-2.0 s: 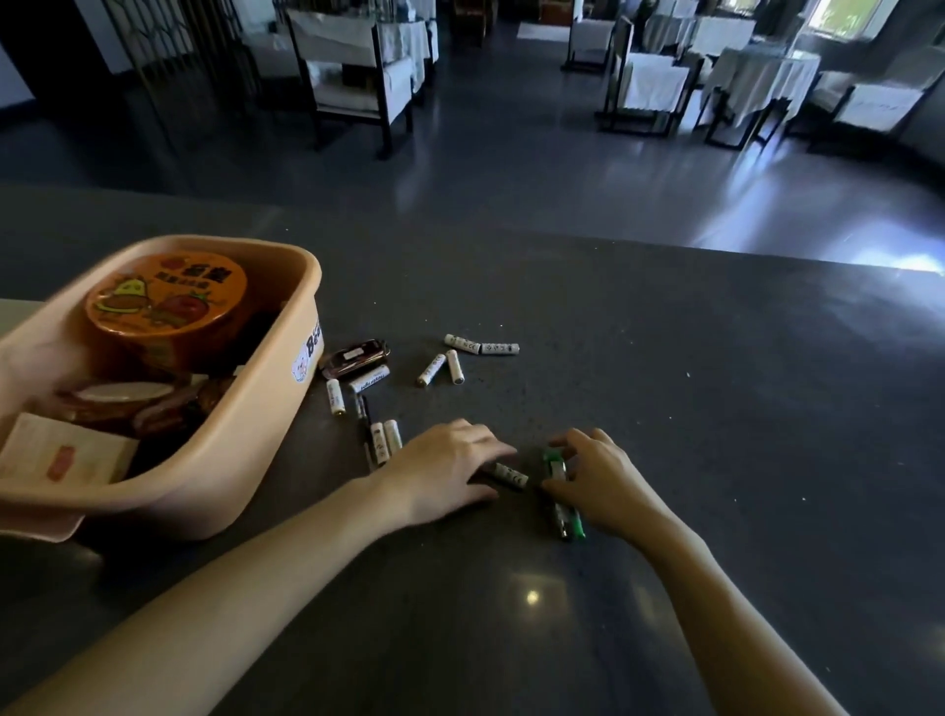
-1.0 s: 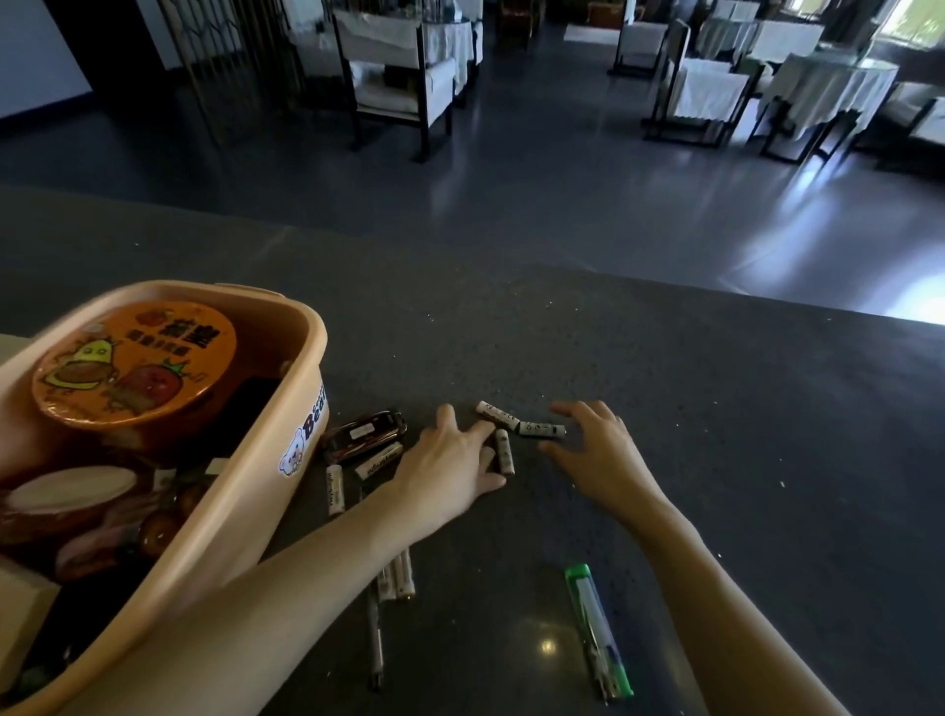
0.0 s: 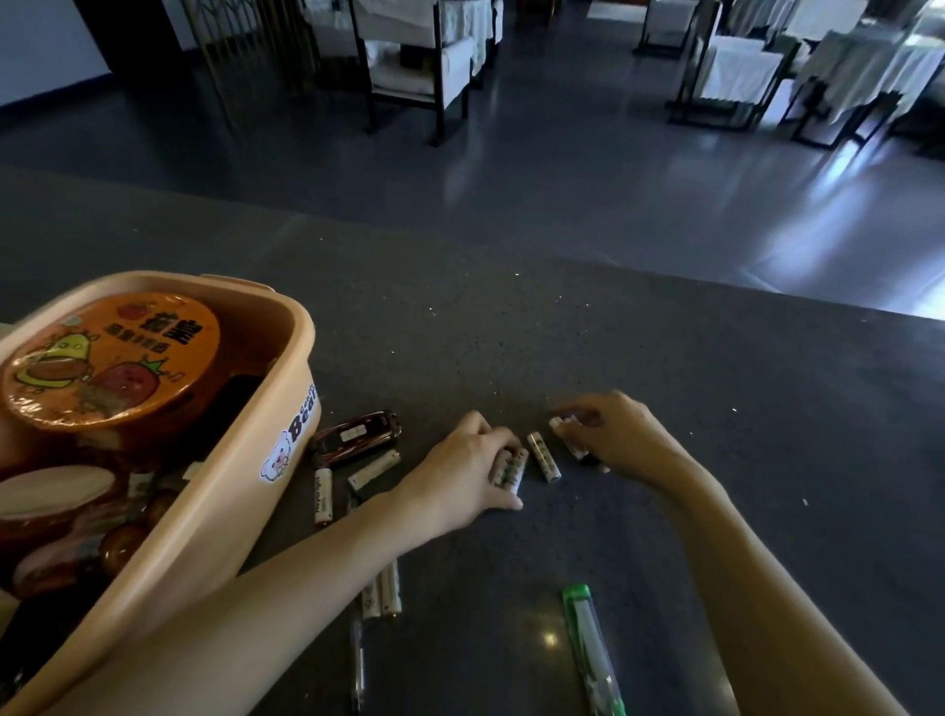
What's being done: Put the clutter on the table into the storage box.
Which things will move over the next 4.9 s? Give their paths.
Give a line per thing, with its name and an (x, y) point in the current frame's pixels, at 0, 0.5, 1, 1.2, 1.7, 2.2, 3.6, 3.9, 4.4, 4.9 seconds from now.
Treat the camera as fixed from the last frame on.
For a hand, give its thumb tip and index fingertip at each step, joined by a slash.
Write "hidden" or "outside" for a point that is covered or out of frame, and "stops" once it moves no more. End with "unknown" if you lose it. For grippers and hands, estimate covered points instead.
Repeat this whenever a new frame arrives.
bunch of white batteries: (534, 458) (536, 456) (529, 470) (525, 482) (523, 517) (524, 516) (116, 482) (135, 562) hidden hidden
left hand: (527, 498)/(528, 436) (529, 487)/(526, 431) (523, 493)/(528, 440) (525, 502)/(519, 465) (517, 544)/(513, 485) (519, 545)/(522, 489) (98, 513)/(159, 428) (85, 513)/(163, 419) (325, 665)/(373, 485) (414, 623)/(423, 526)
right hand: (557, 420)/(548, 404) (556, 491)/(534, 403) (527, 500)/(515, 451) (515, 510)/(508, 467) (522, 549)/(512, 493) (524, 555)/(508, 483) (123, 508)/(151, 445) (109, 496)/(153, 402) (411, 596)/(441, 492) (489, 614)/(491, 533)

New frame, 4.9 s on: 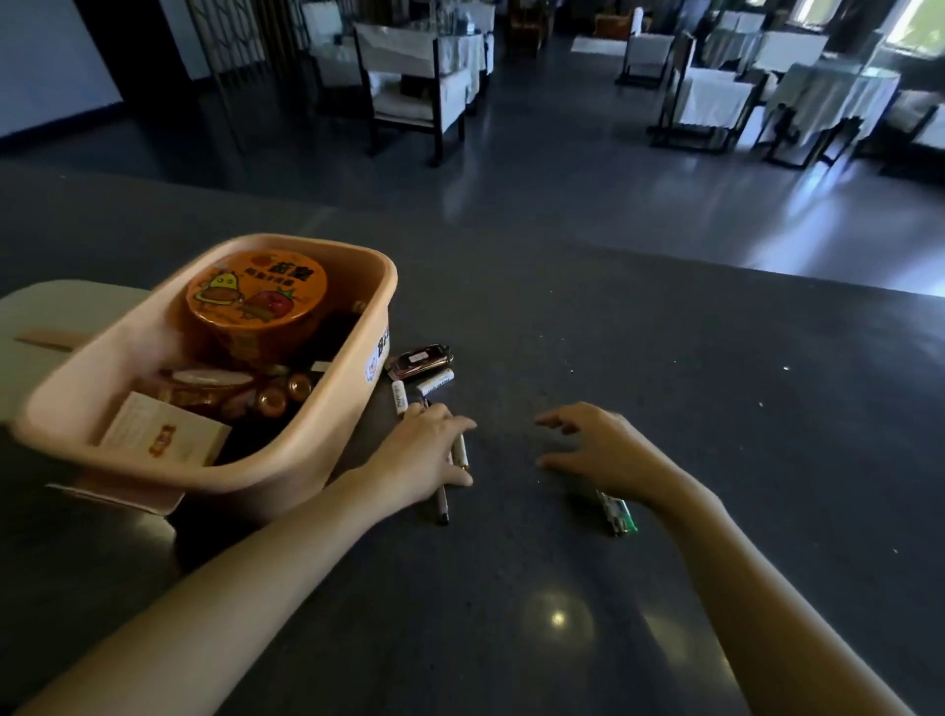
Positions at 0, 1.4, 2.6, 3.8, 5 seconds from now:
pair of white batteries: (459, 450) (405, 455) (392, 473) (215, 346) hidden
pair of white batteries: (418, 390) (403, 399) (382, 401) (288, 318) hidden
left hand: (476, 476)/(477, 417) (429, 470)/(419, 419) (422, 489)/(413, 429) (233, 376)/(256, 311) (454, 409)/(466, 336)
right hand: (533, 458)/(529, 413) (402, 402)/(398, 373) (359, 422)/(389, 379) (264, 343)/(285, 292) (542, 439)/(554, 401)

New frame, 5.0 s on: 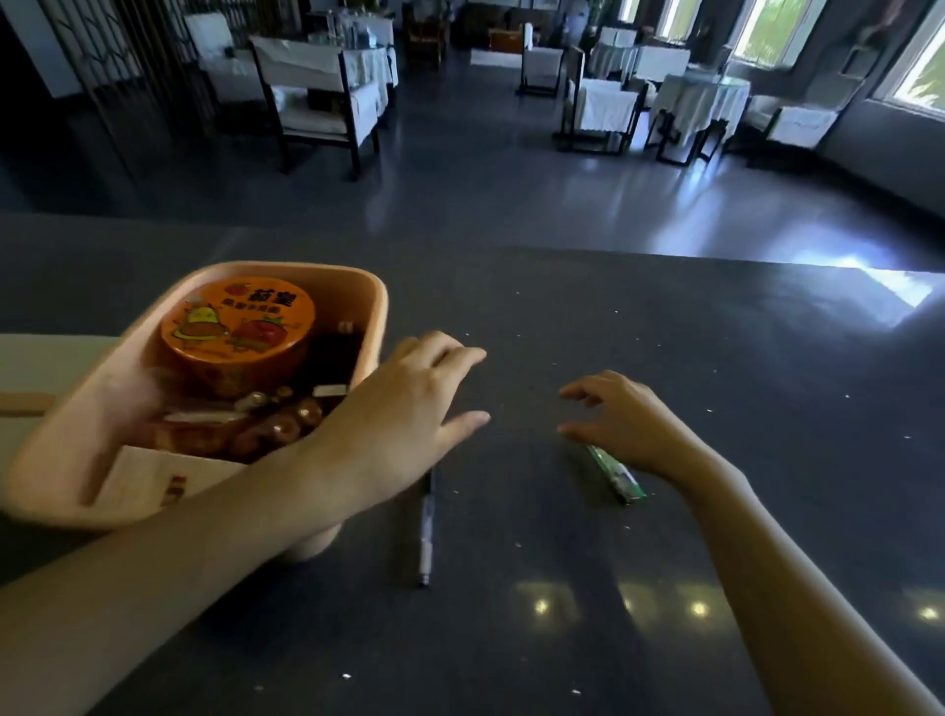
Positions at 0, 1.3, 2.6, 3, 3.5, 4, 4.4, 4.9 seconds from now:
black pen: (427, 524) (186, 380) (266, 329) stops
green and clear plastic case: (614, 472) (358, 327) (309, 454) stops
dark toy car: (412, 370) (412, 370) (412, 370) (409, 372) (453, 299) (285, 355) (281, 390) (375, 420)
orange storage box: (210, 403) (210, 403) (210, 403) (210, 403) (210, 403) (210, 403) (247, 408) (274, 407)
left hand: (491, 408)/(489, 338) (193, 382)/(181, 366) (342, 354)/(330, 314) (362, 357)/(341, 332) (329, 356)/(332, 339) (124, 372)/(146, 335) (150, 375)/(152, 329) (158, 385)/(179, 337)
right hand: (553, 427)/(555, 390) (333, 333)/(341, 290) (453, 361)/(469, 329) (408, 388)/(409, 337) (441, 314)/(451, 292) (271, 367)/(298, 339) (272, 367)/(308, 330) (279, 413)/(366, 318)

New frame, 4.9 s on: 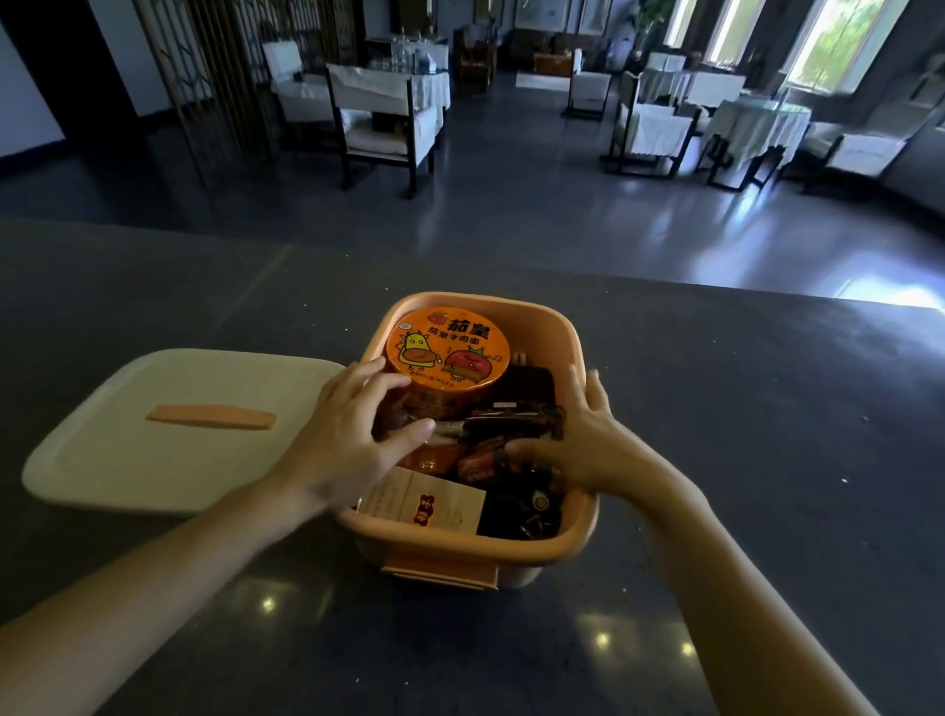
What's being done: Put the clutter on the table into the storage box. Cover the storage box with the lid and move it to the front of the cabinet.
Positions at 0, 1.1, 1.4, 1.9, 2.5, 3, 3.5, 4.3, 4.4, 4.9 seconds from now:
orange storage box: (472, 437) (579, 418) (589, 421) (564, 442) (558, 467) stops
white lid with orange handle: (208, 421) (208, 421) (208, 421) (208, 421) (208, 421) (202, 422) (135, 347) (575, 399) (578, 408) (568, 418)
left hand: (430, 419)/(415, 371) (463, 388)/(418, 332) (511, 400)/(468, 333) (486, 482)/(410, 393) (241, 438)/(217, 384) (114, 428)/(101, 384) (23, 309)/(50, 319) (468, 376)/(440, 350) (479, 386)/(440, 356) (503, 448)/(439, 370)
right hand: (503, 446)/(563, 357) (652, 394)/(715, 349) (661, 402)/(698, 352) (640, 426)/(669, 361) (397, 366)/(423, 298) (247, 457)/(320, 409) (186, 356)/(277, 299) (690, 381)/(744, 345) (691, 397)/(733, 360) (669, 423)/(711, 389)

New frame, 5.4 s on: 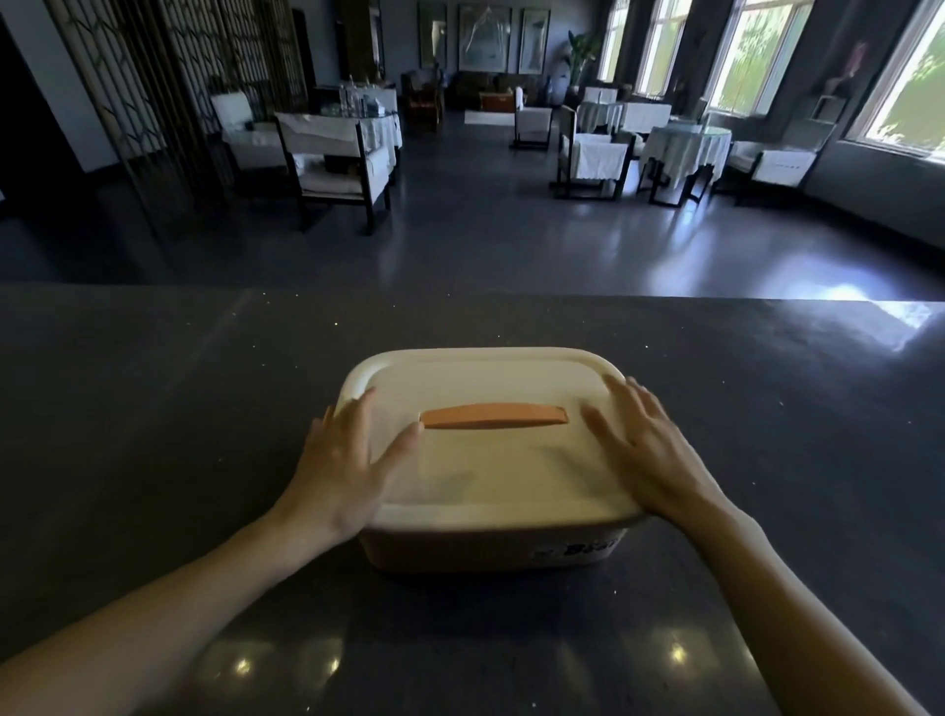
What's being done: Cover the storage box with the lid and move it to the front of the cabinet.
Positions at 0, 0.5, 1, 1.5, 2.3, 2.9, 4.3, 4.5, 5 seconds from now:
orange storage box: (493, 495) (493, 495) (493, 495) (493, 495) (493, 495) (492, 493) (493, 490) (509, 492) (607, 503)
white lid with orange handle: (493, 427) (493, 427) (493, 427) (494, 427) (492, 428) (494, 428) (495, 429) (511, 431) (619, 437)
left hand: (420, 418)/(379, 377) (379, 411)/(316, 375) (357, 407)/(340, 409) (363, 408)/(353, 408) (361, 408)/(353, 409) (363, 411)/(357, 422) (417, 410)/(361, 376) (434, 411)/(369, 365) (539, 404)/(474, 349)
right hand: (589, 405)/(607, 366) (586, 410)/(634, 375) (589, 408)/(637, 395) (590, 404)/(626, 393) (588, 403)/(624, 394) (591, 403)/(625, 395) (569, 401)/(631, 369) (586, 401)/(652, 363) (723, 418)/(793, 400)

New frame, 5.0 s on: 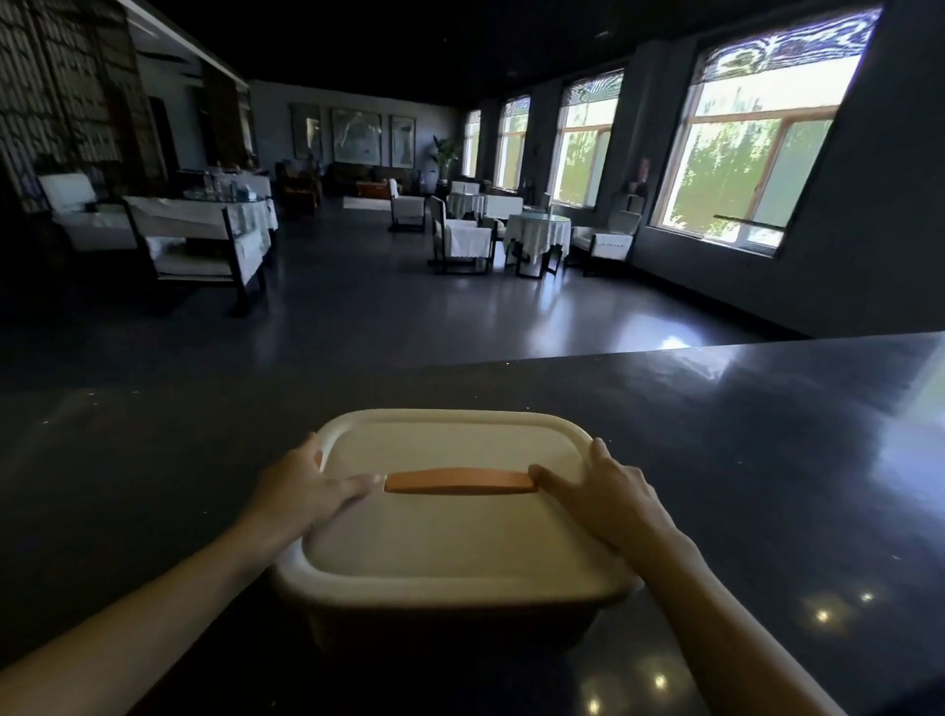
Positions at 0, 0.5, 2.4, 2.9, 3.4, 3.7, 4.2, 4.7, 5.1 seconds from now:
orange storage box: (458, 558) (564, 643) hidden hidden hidden hidden hidden hidden hidden
white lid with orange handle: (459, 493) (586, 565) hidden hidden hidden hidden hidden hidden hidden
left hand: (382, 474)/(322, 430) (509, 496)/(479, 428) unknown
right hand: (534, 462)/(591, 438) (701, 579)/(805, 577) unknown

